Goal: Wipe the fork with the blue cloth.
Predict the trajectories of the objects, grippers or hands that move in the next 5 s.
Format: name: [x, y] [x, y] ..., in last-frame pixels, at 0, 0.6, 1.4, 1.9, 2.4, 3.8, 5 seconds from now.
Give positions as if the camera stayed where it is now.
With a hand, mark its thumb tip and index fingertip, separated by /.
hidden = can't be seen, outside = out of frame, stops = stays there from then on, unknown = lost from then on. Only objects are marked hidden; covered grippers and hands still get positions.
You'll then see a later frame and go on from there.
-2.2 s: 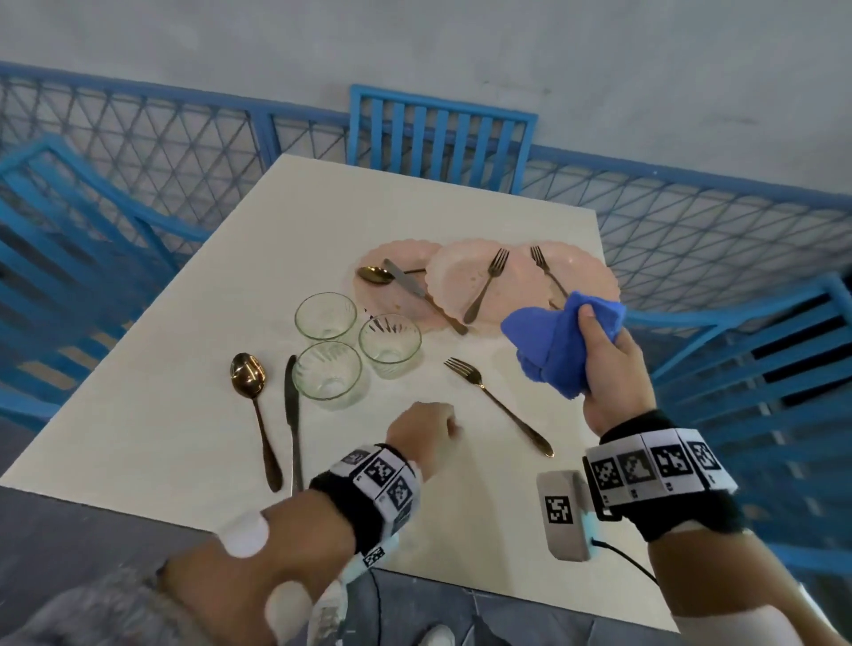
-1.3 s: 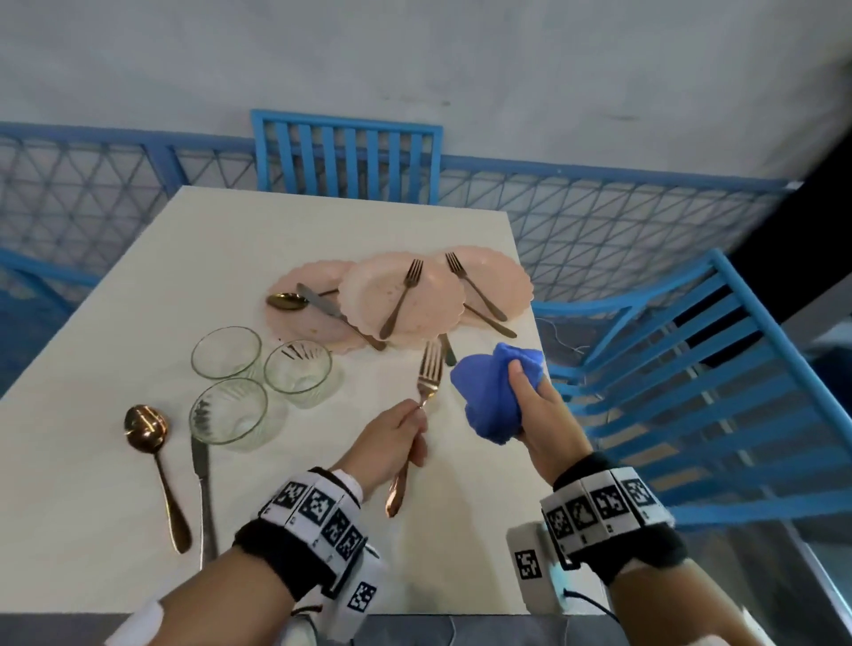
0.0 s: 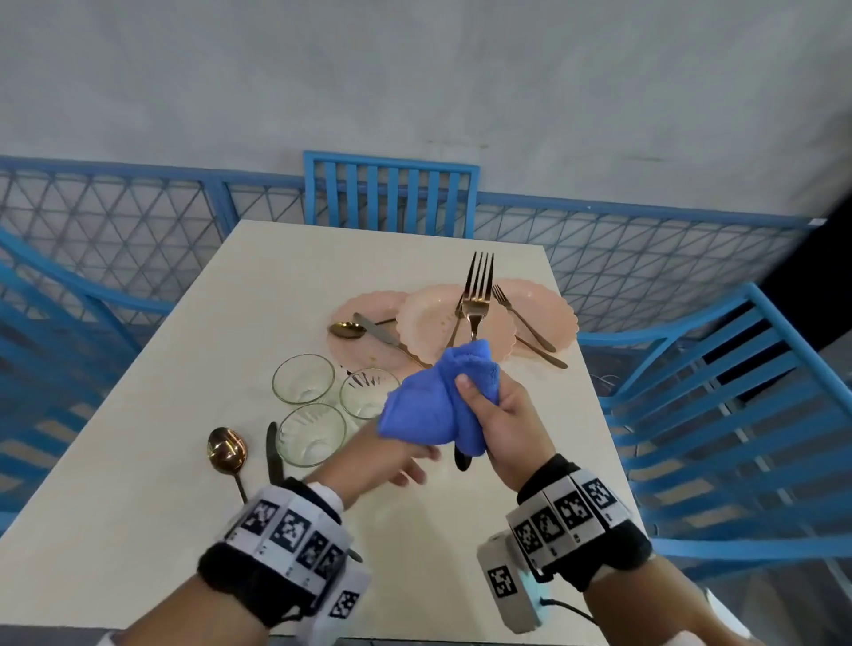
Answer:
blue cloth: [439, 401] [430, 470] [436, 417] [521, 352] [486, 410] [556, 379] [503, 370]
gold fork: [470, 357] [422, 365] [434, 444] [309, 492] [298, 507] hidden [297, 514]
gold fork: [457, 321] [457, 321] [457, 321] [457, 321] [457, 321] [456, 316] [533, 373]
left hand: [428, 428]/[440, 429] [425, 361]/[452, 386] [444, 435]/[433, 468] [320, 487]/[334, 502] [305, 499]/[313, 519] [463, 322]/[449, 331] [521, 408]/[525, 423]
right hand: [461, 375]/[446, 377] [437, 432]/[425, 439] [447, 382]/[443, 389] [539, 309]/[541, 309] [496, 367]/[489, 376] [573, 352]/[560, 356] [533, 344]/[519, 348]

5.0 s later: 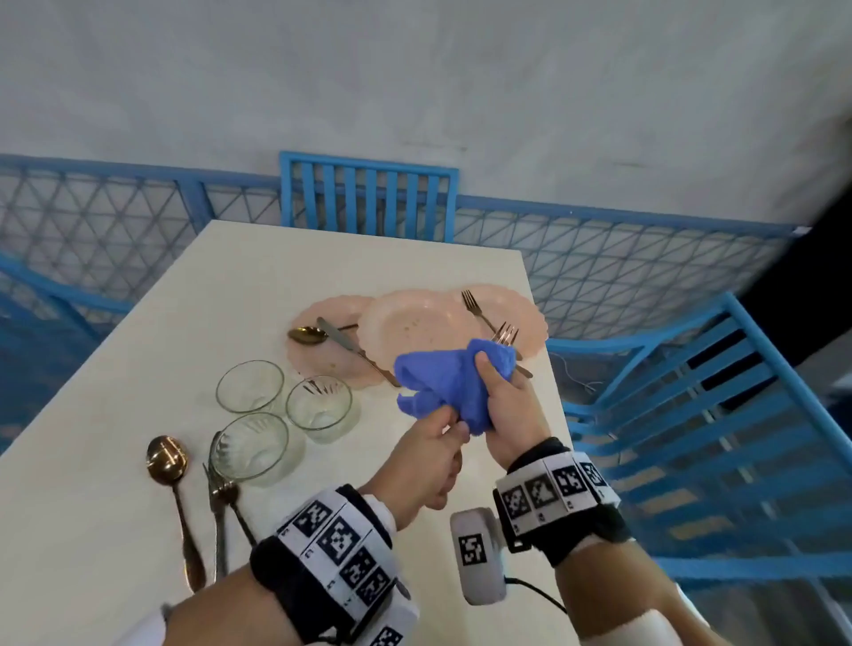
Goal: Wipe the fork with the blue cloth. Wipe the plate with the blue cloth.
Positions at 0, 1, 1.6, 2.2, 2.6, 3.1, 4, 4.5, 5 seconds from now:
blue cloth: [450, 381] [335, 546] [283, 593] [302, 450] [259, 501] [331, 611] [475, 428] [541, 401] [546, 376]
gold fork: [477, 385] [314, 453] [211, 491] [298, 485] [258, 444] [210, 528] [192, 515] stops
left hand: [460, 423]/[460, 438] [313, 418]/[328, 449] [189, 445]/[192, 465] [290, 535]/[297, 562] [253, 540]/[265, 552] [204, 505]/[214, 518] [350, 439]/[340, 442] [419, 360]/[424, 373] [395, 343]/[406, 335]
right hand: [481, 354]/[467, 358] [326, 493]/[336, 518] [264, 539]/[270, 562] [307, 419]/[314, 408] [260, 470]/[255, 486] [287, 589]/[297, 583] [493, 392]/[478, 396] [554, 369]/[534, 387] [560, 361]/[551, 352]

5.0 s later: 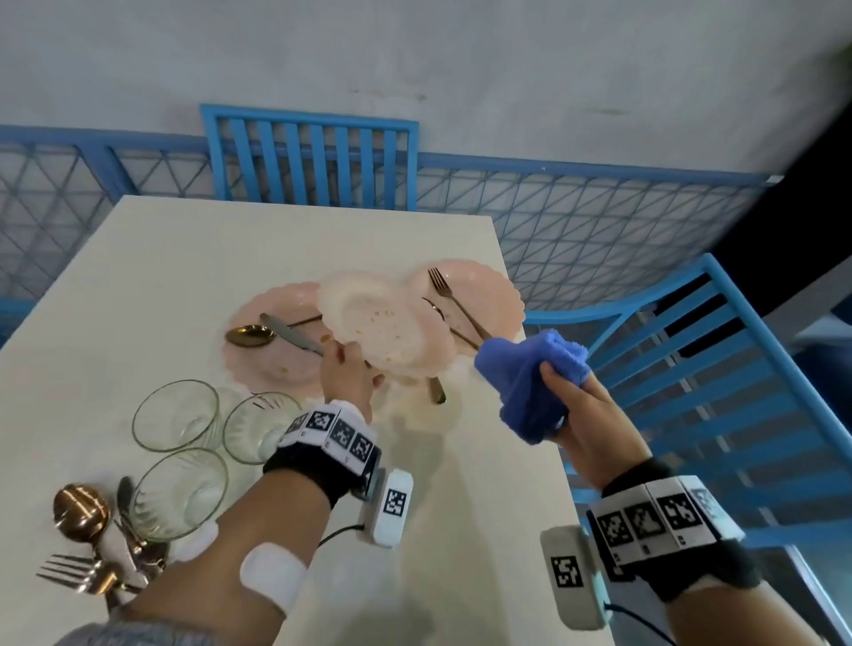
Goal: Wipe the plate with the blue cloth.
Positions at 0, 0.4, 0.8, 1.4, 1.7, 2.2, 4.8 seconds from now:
blue cloth: [528, 381] [455, 334] [424, 353] [438, 418] [385, 392] [476, 461] hidden
pink scalloped plate: [386, 324] [410, 357] [430, 396] [374, 384] [427, 420] [428, 412] [435, 552]
table knife: [435, 386] hidden hidden hidden hidden hidden [396, 339]
left hand: [352, 347]/[364, 337] [319, 354]/[341, 343] [320, 360]/[371, 362] [249, 331]/[282, 346] [321, 360]/[368, 373] [320, 364]/[360, 372] [407, 355]/[405, 360]
right hand: [544, 366]/[532, 351] [438, 385]/[437, 336] [393, 370]/[417, 318] [427, 453]/[416, 422] [338, 419]/[354, 356] [459, 497]/[439, 457] unknown

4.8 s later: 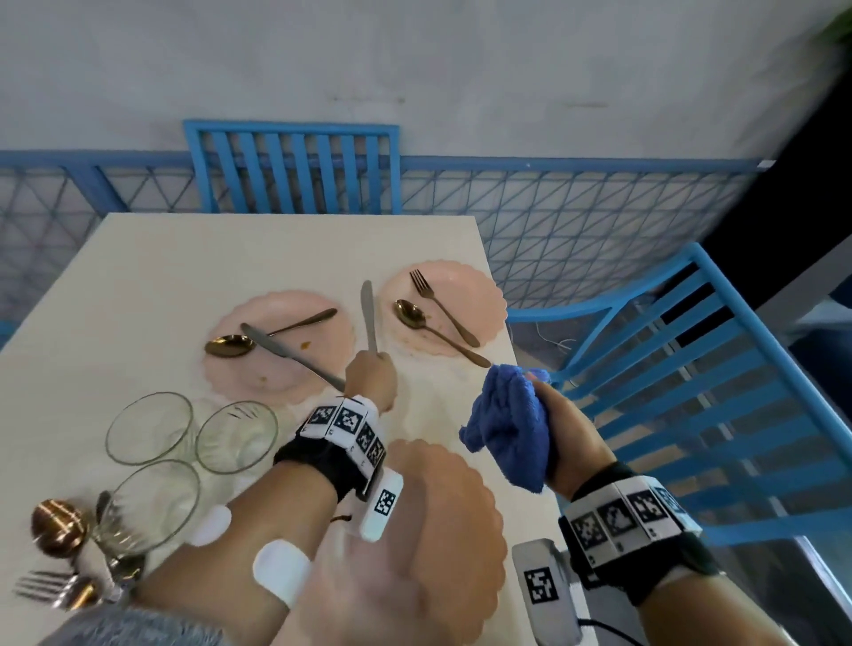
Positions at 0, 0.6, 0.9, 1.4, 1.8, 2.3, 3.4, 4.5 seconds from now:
blue cloth: hidden [421, 397] [470, 369] [371, 406] [304, 420] [263, 492] [287, 456] [340, 379]
table knife: [371, 344] [426, 413] [410, 435] [370, 426] [327, 395] [265, 408] [232, 471] [262, 505]
left hand: [380, 359]/[381, 364] [395, 456]/[383, 494] [353, 489]/[329, 537] [332, 494]/[343, 534] [309, 514]/[314, 542] [220, 421]/[248, 379] [245, 473]/[228, 535] [243, 531]/[210, 601]

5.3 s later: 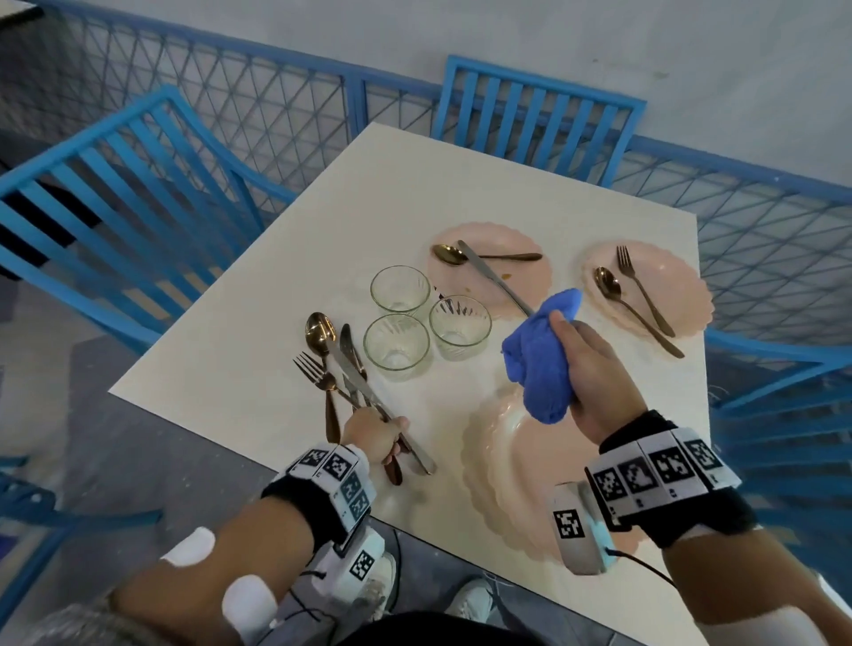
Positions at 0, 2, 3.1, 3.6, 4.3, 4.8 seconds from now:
blue cloth: [541, 358] [687, 347] [607, 302] [568, 316] [547, 365] [585, 302]
table knife: [498, 281] [605, 249] [668, 285] [649, 250] [599, 253] [636, 259]
left hand: [407, 420]/[397, 442] [554, 285]/[545, 295] [610, 332]/[611, 355] [552, 353]/[559, 358] [558, 271]/[587, 312] [563, 309]/[550, 348]
right hand: [551, 312]/[529, 333] [710, 320]/[672, 329] [636, 275]/[606, 280] [575, 290]/[563, 288] [539, 309]/[520, 321] [626, 268]/[575, 281]

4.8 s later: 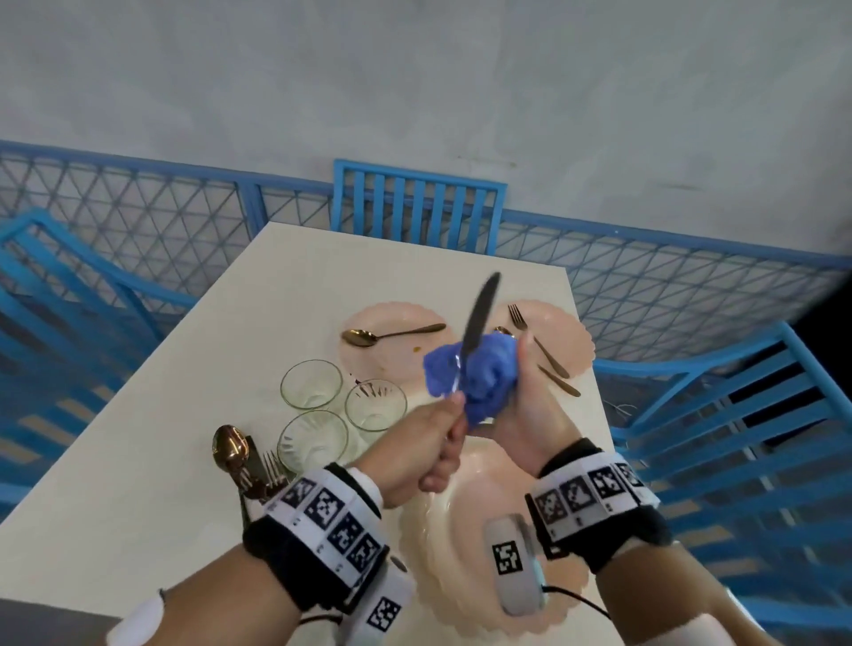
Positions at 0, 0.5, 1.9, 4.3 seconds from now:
blue cloth: [475, 374] [444, 376] [313, 530] [581, 370]
table knife: [461, 373] [461, 389] [277, 481] hidden
gold spoon: [393, 334] [393, 334] [393, 334] [465, 307]
left hand: [457, 385]/[451, 426] [461, 405]/[441, 445] [284, 474]/[308, 460] [450, 307]/[462, 311]
right hand: [501, 340]/[462, 359] [441, 352]/[447, 365] [299, 533]/[299, 521] [581, 354]/[579, 357]

